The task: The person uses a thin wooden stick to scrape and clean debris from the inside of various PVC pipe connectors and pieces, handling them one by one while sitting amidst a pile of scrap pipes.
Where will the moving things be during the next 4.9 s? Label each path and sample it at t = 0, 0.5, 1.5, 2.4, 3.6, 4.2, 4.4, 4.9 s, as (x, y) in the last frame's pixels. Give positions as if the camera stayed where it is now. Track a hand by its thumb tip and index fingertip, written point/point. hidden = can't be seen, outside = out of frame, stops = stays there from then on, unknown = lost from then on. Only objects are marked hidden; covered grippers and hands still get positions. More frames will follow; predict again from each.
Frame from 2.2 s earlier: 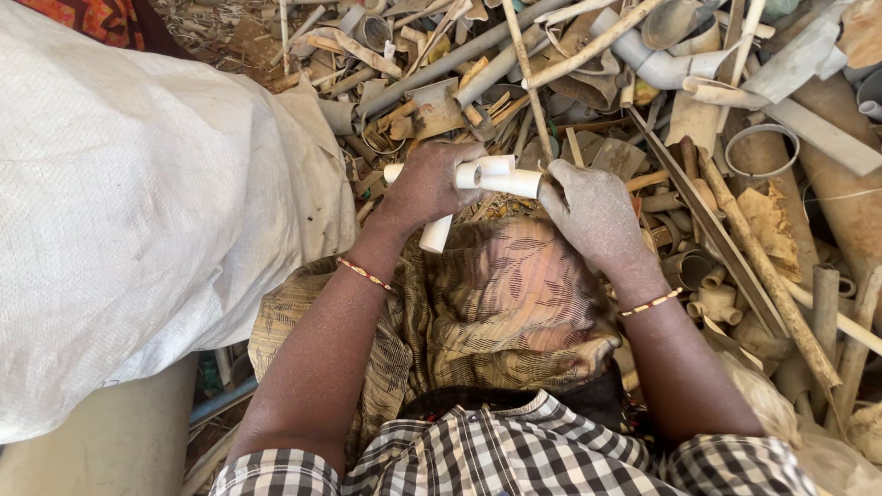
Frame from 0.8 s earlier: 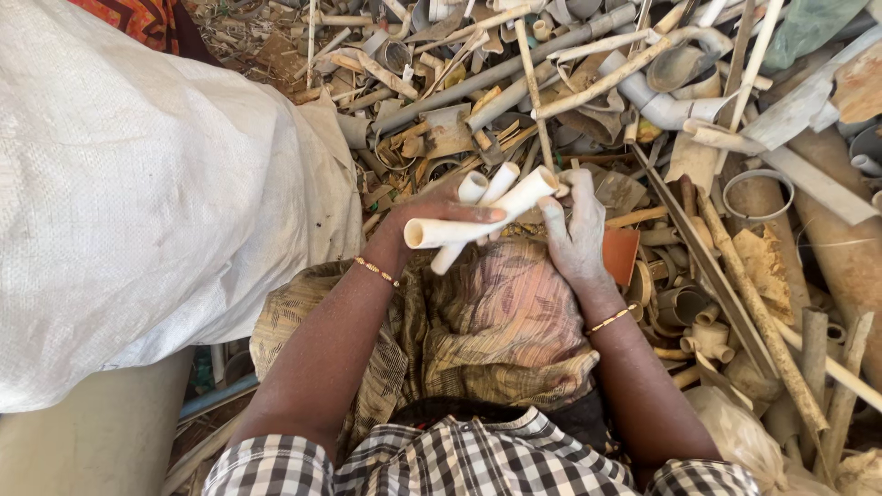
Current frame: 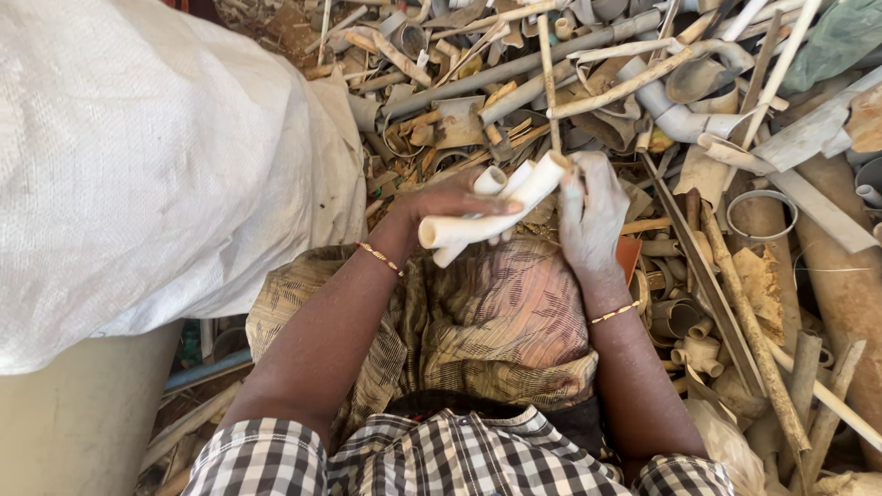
short white PVC pipe pieces: (485, 204) (446, 149) (499, 200) (346, 160) (345, 118) (365, 129) (385, 134) (402, 138)
curved white PVC pipe: (499, 219) (583, 185) (551, 176) (342, 135) (366, 116) (377, 122) (396, 129) (401, 114)
left hand: (513, 204)/(515, 197) (474, 132)/(469, 126) (514, 229)/(526, 217) (341, 103)/(345, 102) (344, 90)/(348, 102) (375, 110)/(369, 105) (412, 131)/(401, 117) (435, 144)/(419, 114)
right hand: (576, 171)/(573, 170) (663, 161)/(651, 167) (548, 179)/(571, 164) (585, 279)/(586, 275) (456, 297)/(457, 280) (520, 287)/(528, 287) (521, 285)/(530, 281) (537, 286)/(547, 294)

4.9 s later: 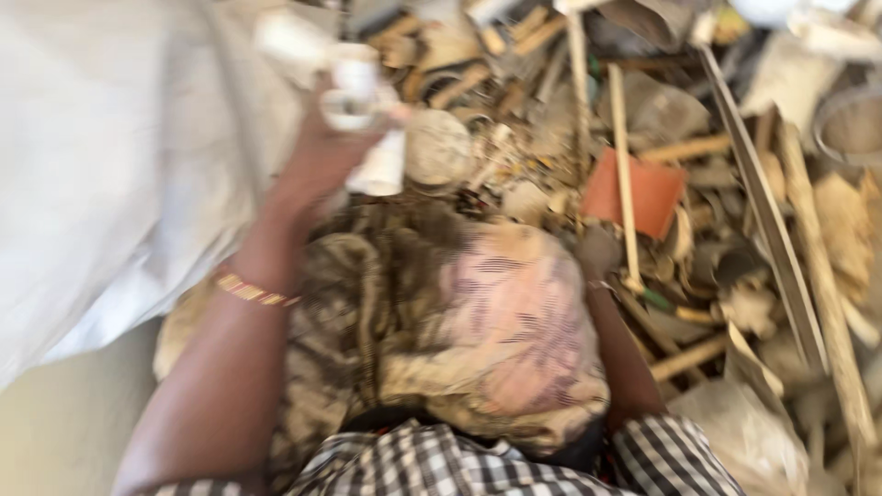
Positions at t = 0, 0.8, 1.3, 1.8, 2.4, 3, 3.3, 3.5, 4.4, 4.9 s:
short white PVC pipe pieces: (353, 110) (351, 84) (351, 63) (356, 90) (341, 91) (343, 95) (341, 77) (312, 79) (343, 80) (363, 103)
curved white PVC pipe: (345, 76) (333, 8) (371, 1) (338, 18) (355, 41) (382, 49) (383, 30) (281, 7) (297, 25) (315, 52)
thin pointed wooden stick: hidden (497, 219) (448, 148) (447, 107) (429, 148) (439, 145) (434, 147) (448, 104) (426, 145) (372, 223)
left hand: (398, 112)/(372, 67) (395, 125)/(381, 30) (386, 108)/(407, 42) (402, 118)/(394, 40) (382, 99)/(395, 55) (390, 86)/(388, 43) (381, 70)/(375, 34) (366, 77)/(340, 21) (390, 94)/(351, 37) (400, 126)/(377, 86)
right hand: (571, 226)/(584, 233) (522, 244)/(518, 209) (459, 162)/(461, 149) (466, 131)/(465, 114) (427, 160)/(430, 182) (435, 151)/(450, 165) (428, 154)/(447, 164) (481, 137)/(491, 152) (457, 184)/(449, 131) (408, 269)/(385, 255)

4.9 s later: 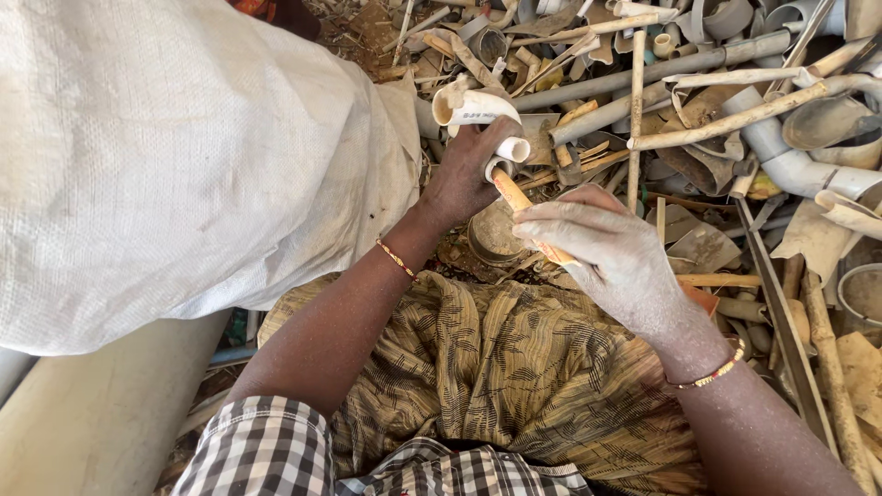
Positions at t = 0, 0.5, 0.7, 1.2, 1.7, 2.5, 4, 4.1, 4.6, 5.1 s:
short white PVC pipe pieces: (499, 149) (507, 154) (507, 155) (501, 145) (506, 148) (477, 130) (487, 123) (477, 122) (473, 119) (483, 123)
curved white PVC pipe: (480, 107) (510, 115) (509, 117) (496, 100) (502, 102) (457, 78) (482, 106) (476, 100) (472, 100) (482, 107)
thin pointed wooden stick: (526, 211) (530, 213) (530, 211) (539, 191) (543, 185) (566, 158) (513, 147) (508, 148) (501, 156) (510, 147)
left hand: (516, 173)/(519, 138) (517, 186)/(541, 139) (511, 190)/(541, 134) (522, 177)/(535, 116) (528, 176)/(536, 122) (503, 133)/(501, 99) (485, 92)/(483, 90) (477, 88)/(473, 89) (478, 86)/(472, 87) (484, 86)/(480, 86)
right hand: (541, 252)/(531, 235) (545, 243)/(518, 227) (546, 230)/(521, 224) (543, 197)/(541, 183) (535, 193)/(534, 184) (590, 161)/(591, 161) (511, 152)/(509, 138) (510, 156)/(510, 145) (517, 183)/(511, 161) (510, 152)/(513, 144)

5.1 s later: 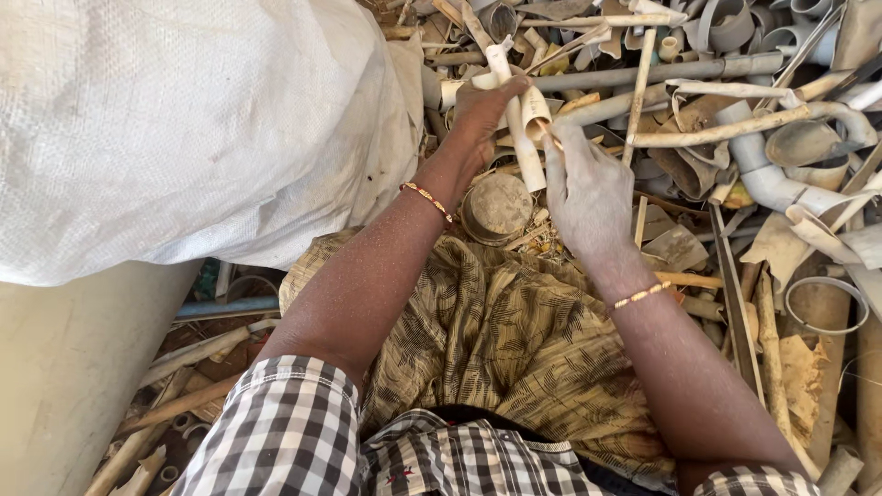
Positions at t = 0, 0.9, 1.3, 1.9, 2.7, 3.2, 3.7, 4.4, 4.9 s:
short white PVC pipe pieces: (513, 116) (483, 119) (483, 128) (490, 111) (462, 78) (464, 92) (477, 99) (476, 102) (486, 110)
curved white PVC pipe: (515, 99) (489, 101) (495, 107) (504, 95) (522, 80) (532, 95) (530, 113) (488, 81) (497, 89)
thin pointed wooden stick: (555, 142) (534, 172) (524, 170) (544, 154) (670, 128) (595, 149) (602, 132) (633, 125) (580, 154)
left hand: (523, 78)/(516, 78) (512, 105)/(473, 86) (511, 116)/(481, 99) (517, 85)/(501, 67) (492, 90)/(492, 75) (502, 109)/(516, 101) (500, 126)/(506, 119) (497, 66)/(471, 68) (511, 85)/(489, 85)
right hand: (556, 147)/(558, 140) (537, 184)/(530, 166) (530, 188)/(521, 169) (540, 149)/(540, 142) (715, 145)/(716, 146) (607, 165)/(612, 157) (614, 138)/(612, 139) (668, 128)/(663, 131) (599, 167)/(609, 161)

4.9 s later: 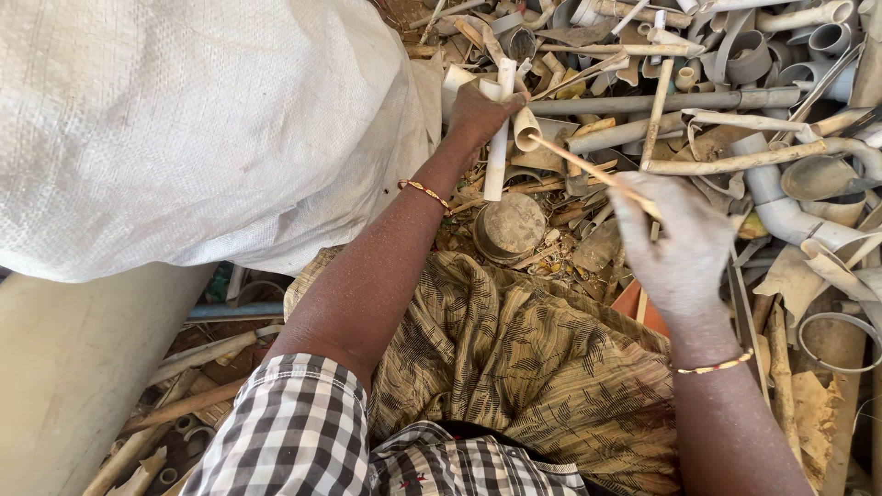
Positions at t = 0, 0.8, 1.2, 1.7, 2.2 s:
curved white PVC pipe: (510, 103) (512, 122) (507, 121) (497, 113) (512, 104)
thin pointed wooden stick: (595, 172) (545, 180) (534, 188) (538, 199) (551, 176)
left hand: (525, 100)/(502, 99) (523, 119)/(491, 101) (521, 122)/(492, 92) (518, 117)/(488, 88) (526, 100)/(519, 88)
right hand: (614, 185)/(624, 180) (567, 206)/(550, 174) (543, 204)/(541, 188) (568, 223)/(552, 207) (552, 191)/(552, 173)

